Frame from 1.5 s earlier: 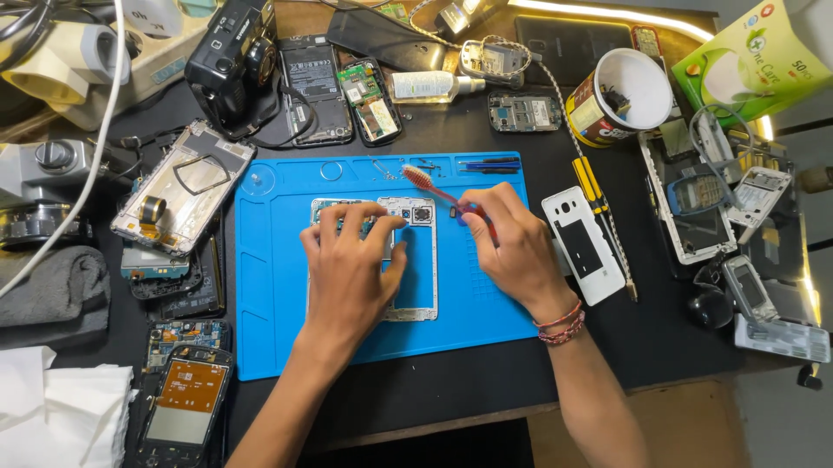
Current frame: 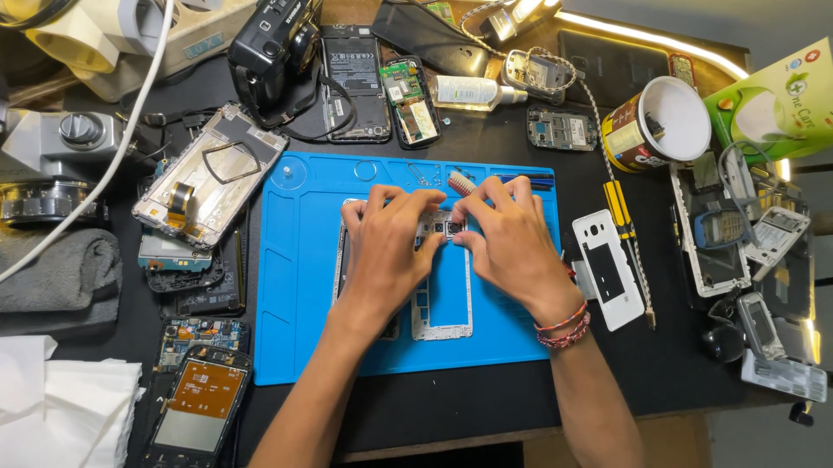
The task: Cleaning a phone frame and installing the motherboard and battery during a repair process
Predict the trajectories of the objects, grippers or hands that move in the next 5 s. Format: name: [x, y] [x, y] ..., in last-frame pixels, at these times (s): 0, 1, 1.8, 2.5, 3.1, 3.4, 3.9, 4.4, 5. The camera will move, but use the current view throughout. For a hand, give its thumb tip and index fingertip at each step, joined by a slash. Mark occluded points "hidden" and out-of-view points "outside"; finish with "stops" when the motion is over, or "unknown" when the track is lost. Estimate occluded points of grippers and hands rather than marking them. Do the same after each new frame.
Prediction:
red toothbrush: [484, 198] [475, 191] [479, 197] [509, 233] [520, 238] [492, 239] [498, 242] [508, 234] [521, 248]
left hand: [438, 238]/[443, 198] [437, 239]/[446, 205] [438, 235]/[447, 234] [439, 238]/[444, 216] stops
right hand: [458, 231]/[460, 227] [459, 234]/[461, 239] [462, 242]/[477, 218] [512, 228]/[508, 233] [523, 236]/[521, 241] [500, 233]/[497, 239] [502, 237]/[499, 244] [513, 232]/[509, 237] [530, 247]/[527, 255]

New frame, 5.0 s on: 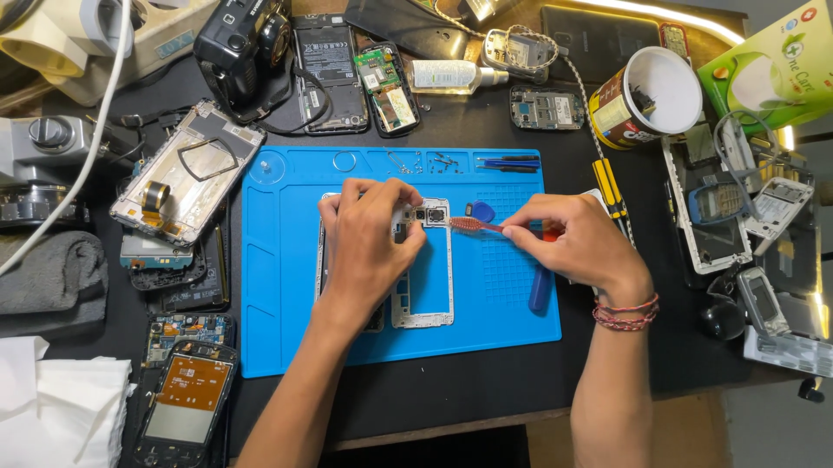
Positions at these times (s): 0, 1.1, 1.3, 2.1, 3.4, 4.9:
red toothbrush: [502, 230] [495, 248] [495, 240] [503, 287] [475, 308] [446, 284]
left hand: [411, 223]/[418, 205] [413, 225]/[417, 209] [413, 225]/[417, 210] [413, 227]/[417, 222] [403, 322]/[403, 278] [399, 330]/[395, 244]
right hand: [511, 229]/[509, 238] [497, 241]/[499, 249] [498, 230]/[498, 240] [499, 280]/[507, 286] [472, 298]/[479, 305] [447, 272]/[449, 278]

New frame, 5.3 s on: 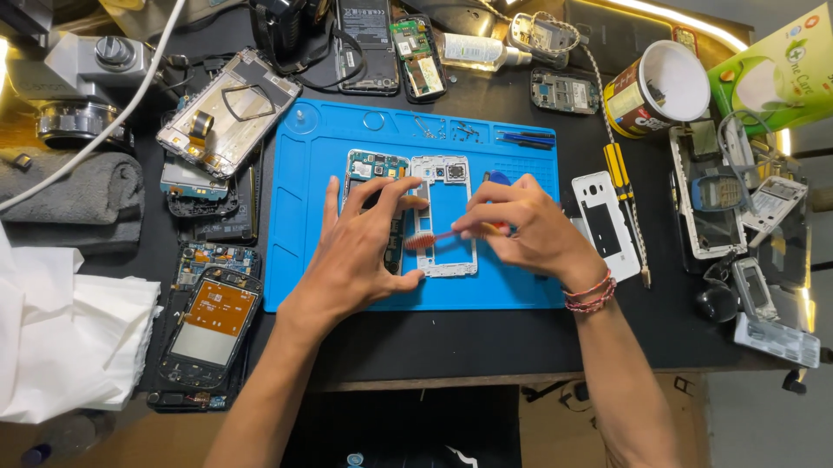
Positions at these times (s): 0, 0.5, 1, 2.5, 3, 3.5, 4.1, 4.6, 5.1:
red toothbrush: [456, 234] [461, 209] [493, 182] [537, 268] stops
white plastic phone mid-frame: [444, 217] [446, 217] [448, 155] stops
open phone body with blue motherboard: [375, 211] [375, 211] [375, 211] [476, 195] [488, 195] [495, 204] [503, 193] [498, 193] [488, 195]
left hand: [418, 278]/[421, 178] [420, 279]/[415, 163] [405, 239]/[366, 158] [493, 200]/[463, 109] [490, 196]/[474, 105] [506, 224]/[497, 118] [490, 196]/[490, 137] [458, 182]/[475, 157] [450, 172]/[467, 174]
right hand: [455, 230]/[460, 235] [461, 206]/[461, 210] [496, 184]/[495, 166] [511, 188]/[500, 167] [518, 189]/[501, 165] [514, 192]/[495, 170] [535, 186]/[520, 164] [534, 190]/[528, 171] [521, 194]/[516, 175]

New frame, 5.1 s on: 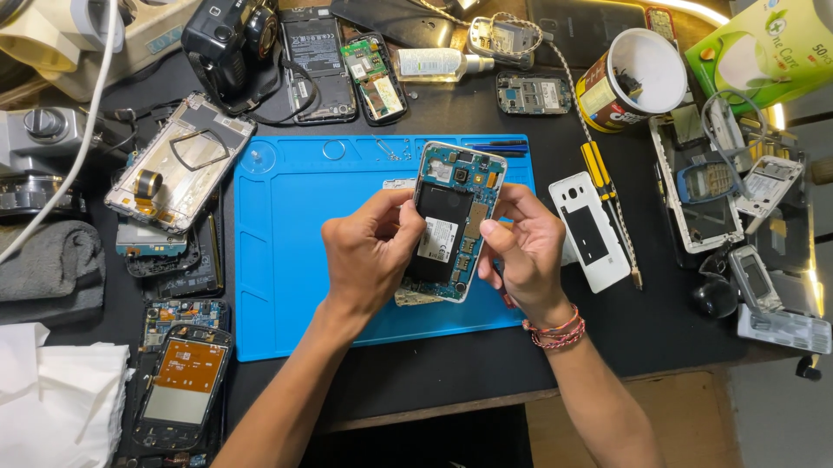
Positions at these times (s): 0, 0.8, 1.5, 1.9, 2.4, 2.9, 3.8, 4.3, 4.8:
open phone body with blue motherboard: [453, 221] [447, 232] [451, 230] [445, 231] [435, 223] [441, 240] [451, 222] [457, 226] [457, 228]
left hand: [408, 202]/[426, 203] [401, 208]/[408, 234] [406, 205]/[417, 237] [408, 198]/[418, 235] [398, 193]/[401, 230] [421, 197]/[413, 236] [409, 193]/[420, 216] [414, 198]/[430, 210] [418, 202]/[436, 209]
right hand: [484, 221]/[478, 198] [481, 220]/[471, 200] [485, 220]/[473, 191] [490, 231]/[559, 179] [491, 237]/[500, 180] [471, 254]/[495, 195] [485, 215]/[490, 160] [491, 218]/[490, 168] [493, 219]/[490, 168]

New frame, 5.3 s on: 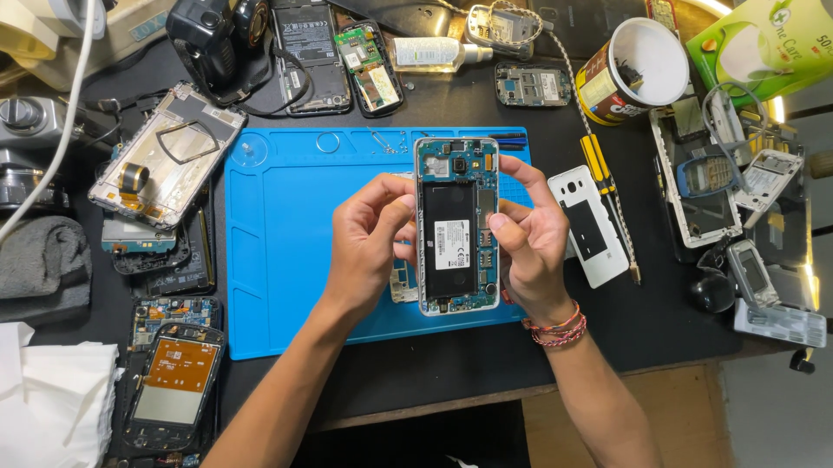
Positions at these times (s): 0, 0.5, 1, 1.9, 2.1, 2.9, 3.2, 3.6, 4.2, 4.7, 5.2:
open phone body with blue motherboard: [457, 226] [448, 228] [448, 219] [464, 202] [496, 211] [583, 251] [580, 249] [569, 238] [453, 194] [436, 196] [442, 201]
silver phone battery: [568, 242] [568, 242] [568, 242] [568, 242] [568, 242] [601, 245] [598, 248] [602, 260] [523, 195] [485, 166] [489, 174]
white phone back cover: [588, 226] [588, 226] [588, 226] [588, 226] [588, 226] [592, 192] [584, 183] stops
left hand: [410, 199]/[428, 201] [404, 195]/[421, 199] [420, 208]/[426, 199] [465, 227]/[459, 187] [495, 238]/[487, 189] [578, 263]/[574, 221] [571, 262]/[572, 220] [564, 255]/[562, 210] [445, 222]/[444, 173] [426, 227]/[424, 164] [434, 228]/[424, 162]
right hand: [499, 222]/[503, 164] [479, 229]/[506, 148] [479, 215]/[511, 143] [534, 175]/[537, 162] [598, 179]/[603, 167] [594, 266]/[611, 249] [592, 263]/[604, 242] [605, 273]/[612, 250] [540, 203]/[562, 168] [506, 170]/[508, 133] [503, 181]/[485, 149]

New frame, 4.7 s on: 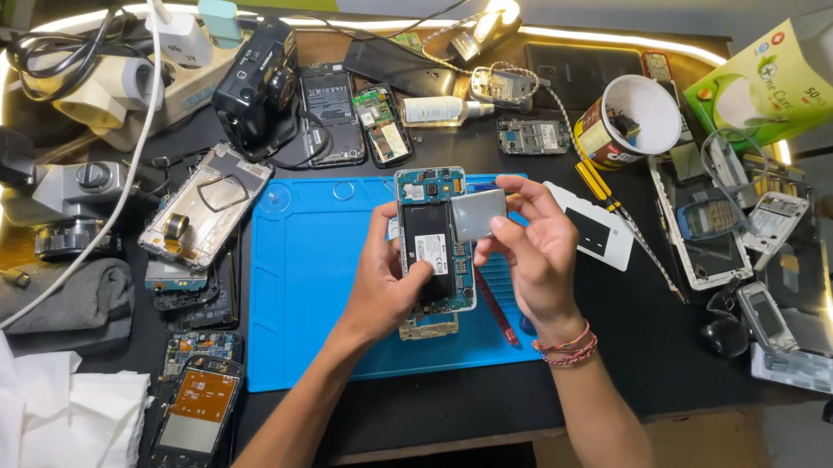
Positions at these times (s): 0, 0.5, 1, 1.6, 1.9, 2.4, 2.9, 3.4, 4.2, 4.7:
open phone body with blue motherboard: [435, 241] [441, 245] [440, 242] [426, 235] [438, 242] [430, 244] [439, 251] [438, 255] [459, 254] [468, 254]
silver phone battery: [479, 214] [486, 220] [478, 223] [431, 235] [443, 233] [427, 247] [437, 245] [436, 247] [457, 255] [467, 255]
left hand: [426, 269]/[424, 212] [434, 269]/[425, 209] [429, 267]/[421, 211] [431, 266]/[403, 204] [437, 270]/[415, 211] [431, 269]/[413, 205] [423, 252]/[426, 206] [417, 250]/[425, 207] [435, 262]/[449, 221] [445, 276]/[455, 231]
right hand: [495, 220]/[498, 186] [496, 227]/[481, 198] [498, 223]/[495, 203] [439, 259]/[439, 244] [437, 258]/[440, 236] [426, 265]/[428, 241] [431, 270]/[456, 201] [435, 277]/[463, 198] [450, 267]/[481, 195] [451, 267]/[498, 192]

